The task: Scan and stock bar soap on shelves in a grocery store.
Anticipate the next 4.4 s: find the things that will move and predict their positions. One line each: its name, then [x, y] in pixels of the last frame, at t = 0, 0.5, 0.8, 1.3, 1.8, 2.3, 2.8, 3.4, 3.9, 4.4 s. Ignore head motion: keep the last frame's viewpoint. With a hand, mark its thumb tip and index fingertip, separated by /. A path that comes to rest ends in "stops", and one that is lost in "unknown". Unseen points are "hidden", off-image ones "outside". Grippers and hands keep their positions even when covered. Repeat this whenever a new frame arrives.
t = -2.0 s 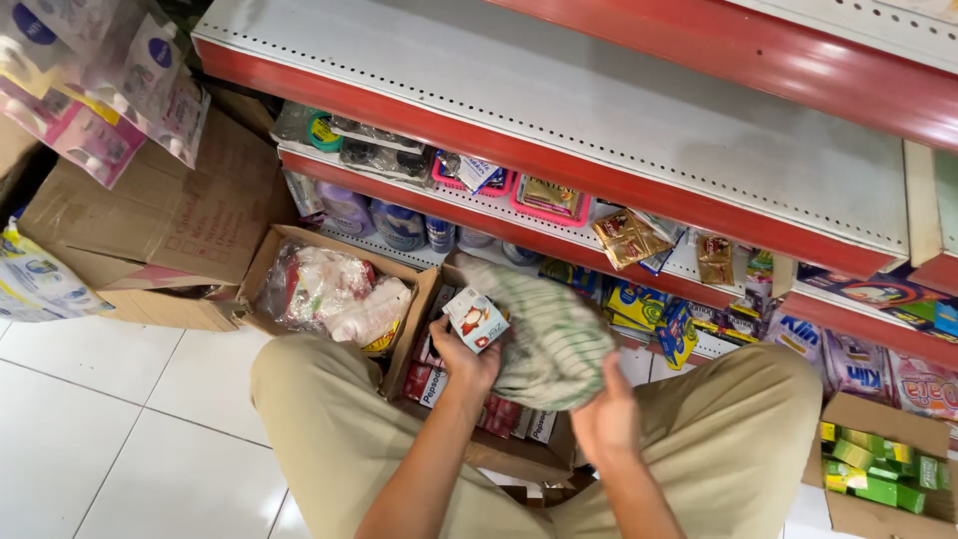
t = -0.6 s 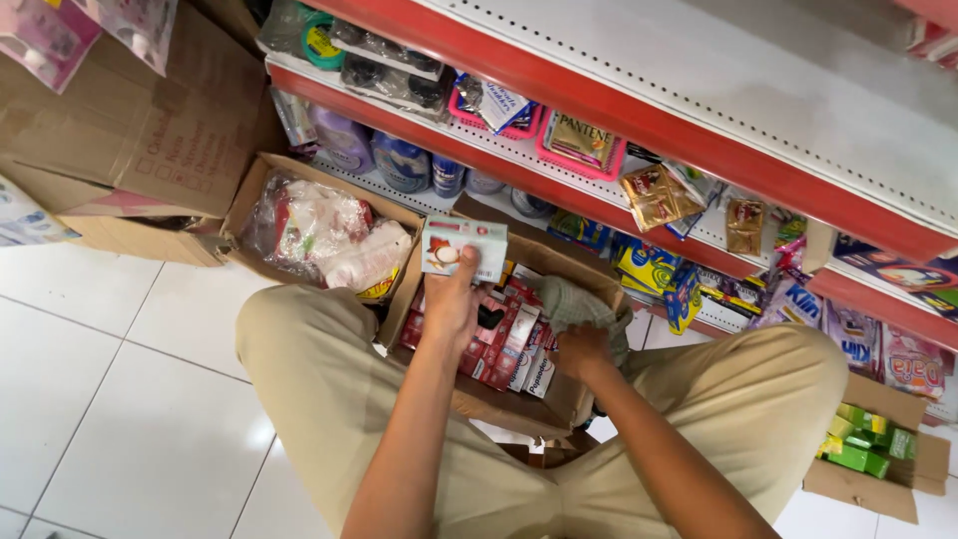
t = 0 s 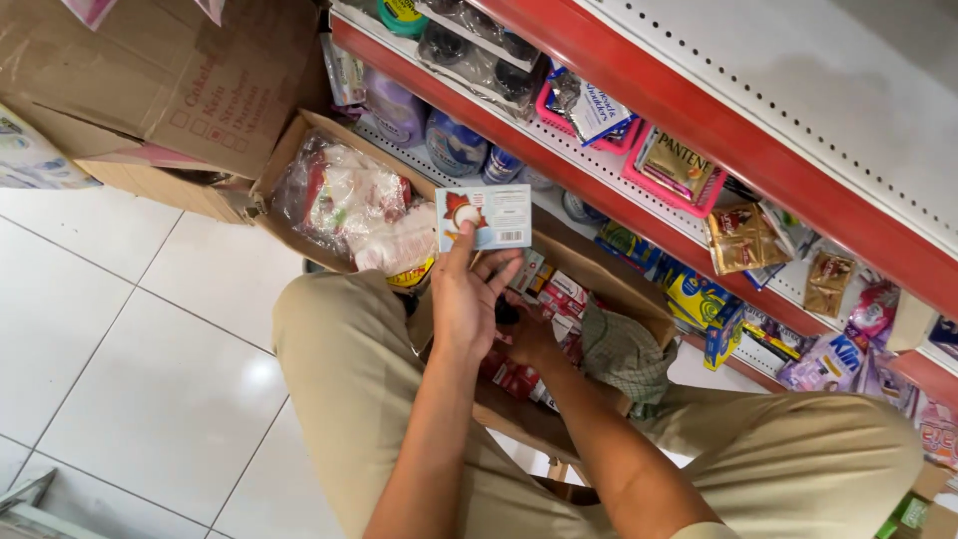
light blue Zen soap box: [484, 217] [507, 215] [529, 219] [524, 244] [522, 244] [521, 243] [491, 223] [515, 245] [636, 312] outside
black handheld barcode scanner: [506, 313] [510, 325] [597, 390] [641, 427] [623, 420] [617, 399] [499, 316] hidden hidden hidden
left hand: [463, 226]/[486, 223] [488, 221]/[506, 219] [510, 227]/[525, 223] [508, 249]/[526, 246] [508, 250]/[521, 251] [505, 246]/[525, 252] [469, 224]/[465, 195] [478, 220]/[537, 237] [590, 250]/[637, 302] outside
right hand: [495, 350]/[492, 329] [499, 333]/[511, 302] [557, 412]/[556, 386] [551, 387]/[561, 374] [547, 384]/[558, 365] [551, 382]/[560, 365] [506, 329]/[511, 293] [528, 285]/[519, 273] [671, 331]/[690, 294] outside

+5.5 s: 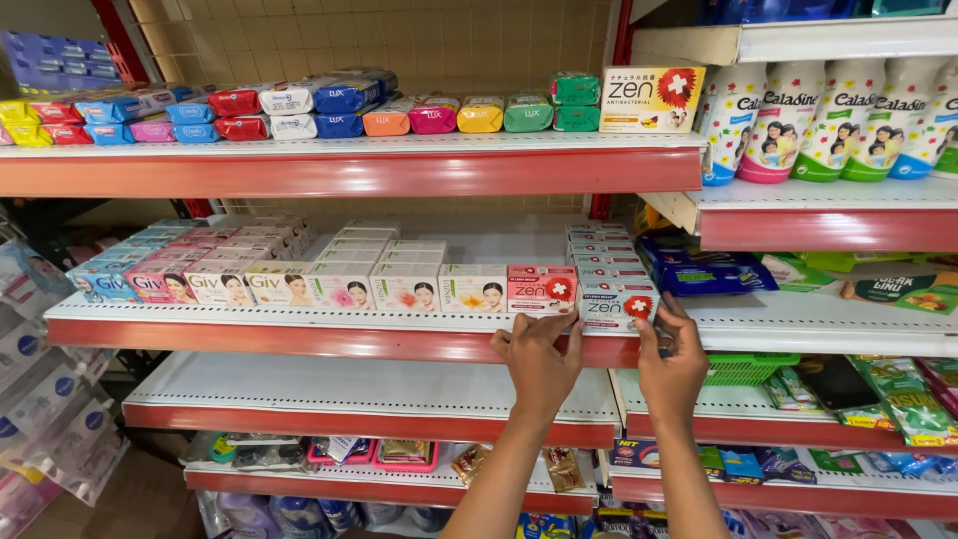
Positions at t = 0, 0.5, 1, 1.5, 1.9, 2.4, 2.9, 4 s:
left hand: [581, 325]/[576, 314] [575, 303]/[561, 258] [555, 295]/[551, 267] [555, 295]/[553, 267] [557, 297]/[555, 268] [581, 318]/[555, 267] stops
right hand: [640, 321]/[654, 308] [629, 322]/[661, 308] [612, 323]/[658, 296] [612, 319]/[655, 293] [611, 317]/[653, 296] stops

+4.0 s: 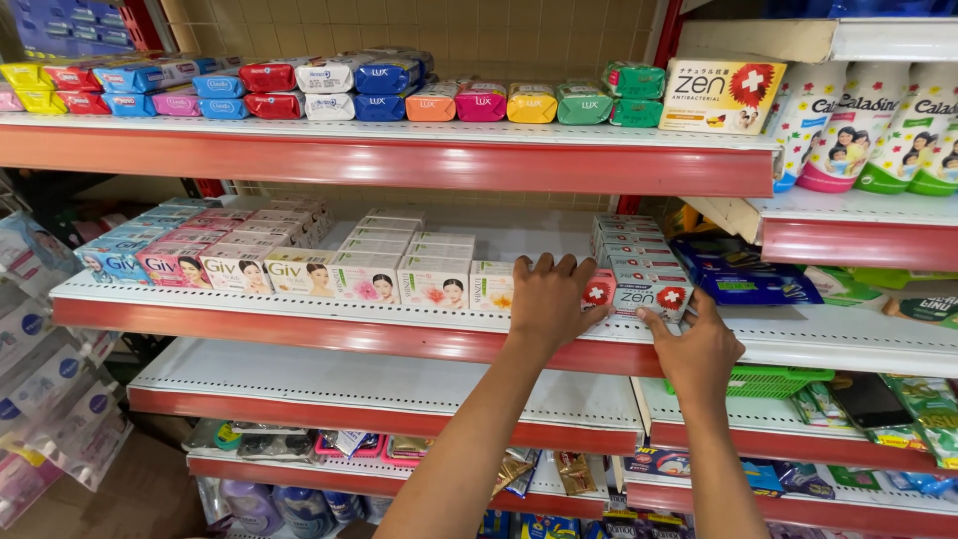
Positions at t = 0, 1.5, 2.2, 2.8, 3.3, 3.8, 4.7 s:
left hand: [608, 313]/[585, 270] [612, 313]/[587, 273] [613, 308]/[591, 265] [614, 309]/[590, 266] [604, 306]/[592, 255] [483, 421]/[487, 388] outside
right hand: [639, 313]/[689, 294] [738, 243]/[682, 252] [718, 206]/[666, 227] [703, 194]/[660, 216] [725, 208]/[686, 228] unknown

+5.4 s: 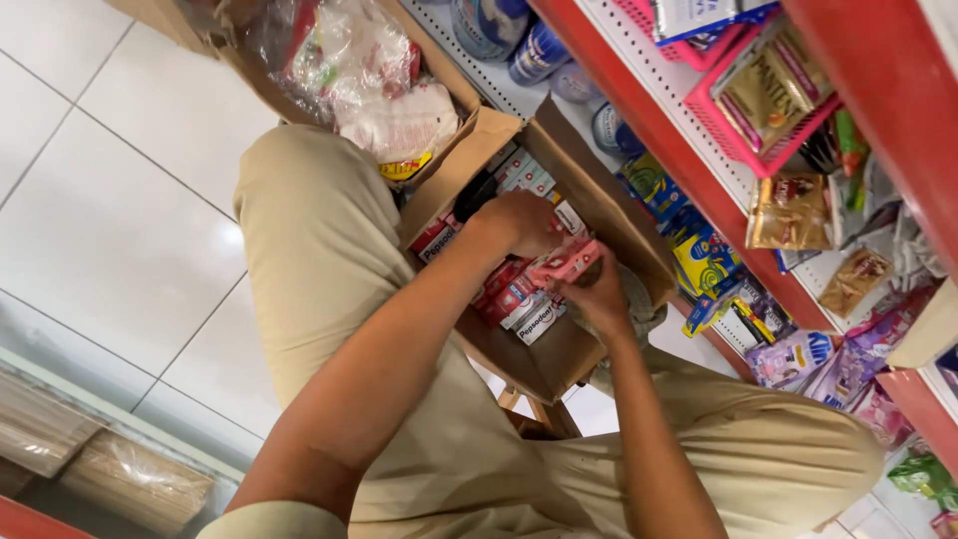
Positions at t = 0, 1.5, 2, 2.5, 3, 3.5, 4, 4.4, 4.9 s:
pink Zen soap box: [564, 262] [544, 226] [552, 228] [561, 219] [534, 199] [564, 222] [632, 248] [596, 223] [560, 199]
green checked cloth: [636, 304] [577, 253] [677, 198] [689, 305] [569, 222] [682, 213] [664, 359] [618, 224] [733, 292]
left hand: [564, 238]/[543, 221] [566, 180]/[584, 191] [575, 186]/[597, 202] [567, 167]/[593, 201] [558, 173]/[588, 191] [582, 177]/[608, 199] [633, 263]/[640, 217] [567, 256]/[587, 224] [555, 173]/[578, 188]
right hand: [549, 284]/[583, 236] [563, 315]/[561, 295] [583, 269]/[589, 238] [772, 358]/[748, 301] [574, 307]/[568, 275] [617, 262]/[626, 227] [761, 369]/[745, 328] [606, 292]/[606, 261] [779, 351]/[774, 294]

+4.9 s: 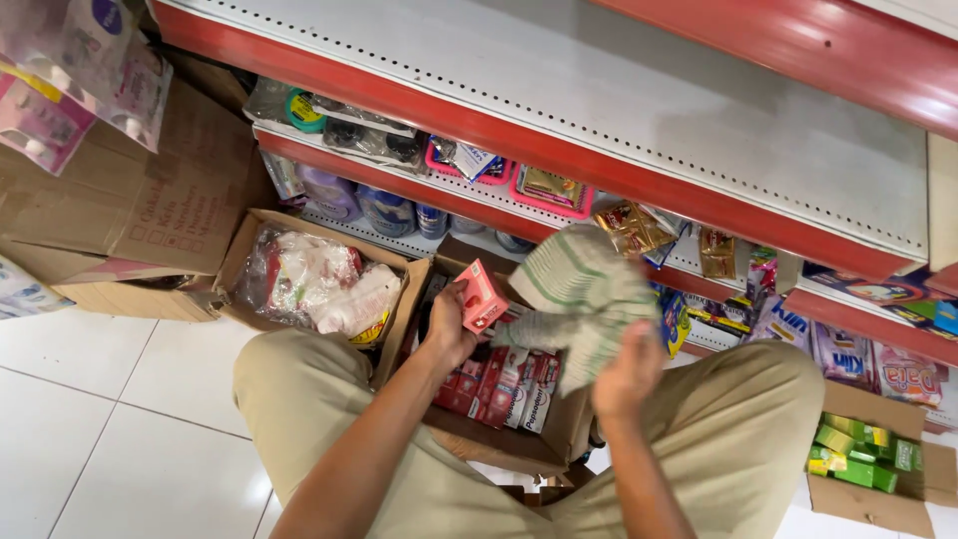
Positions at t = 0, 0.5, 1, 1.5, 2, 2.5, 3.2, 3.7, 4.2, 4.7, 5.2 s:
pink Zen soap box: [479, 295] [467, 279] [452, 271] [450, 278] [440, 256] [432, 254] [449, 269] [452, 270] [452, 269] [443, 261] [431, 245]
green checked cloth: [587, 299] [512, 291] [677, 334] [586, 336] stops
black handheld barcode scanner: [423, 318] [423, 318] [423, 318] [423, 318] [444, 345] [435, 356] [496, 369] [519, 347] [512, 345] [512, 332] [441, 347]
left hand: [465, 280]/[487, 281] [456, 277]/[460, 277] [434, 258]/[435, 255] [436, 284]/[418, 264] [416, 270]/[399, 278] [439, 266]/[430, 248] [441, 285]/[440, 264] [447, 290]/[449, 255] [447, 291]/[449, 256] [436, 279]/[434, 249] [410, 248]/[406, 240]
right hand: [627, 322]/[615, 287] [474, 373]/[474, 339] [732, 362]/[709, 347] [529, 396]/[543, 379] [449, 379]/[442, 349] [459, 387]/[446, 348] [501, 411]/[497, 377] [509, 382]/[515, 372] [505, 379]/[512, 369] [508, 367]/[514, 353] [446, 365]/[452, 327]

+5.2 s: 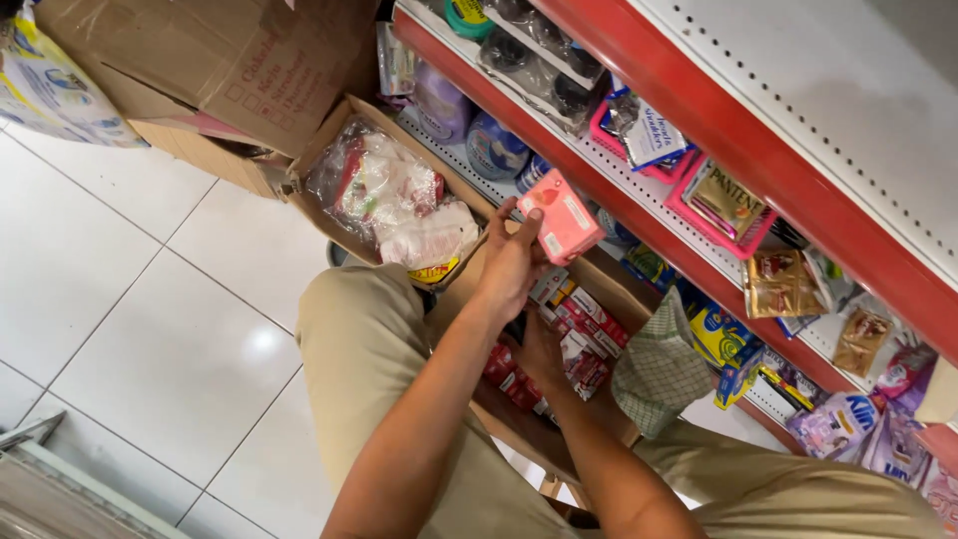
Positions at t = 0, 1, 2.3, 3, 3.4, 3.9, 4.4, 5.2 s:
pink Zen soap box: [560, 217] [679, 288] outside outside outside outside outside outside
left hand: [537, 213]/[531, 200] [633, 238]/[685, 273] outside unknown
right hand: [504, 338]/[522, 301] [710, 323]/[737, 278] outside outside outside outside outside outside

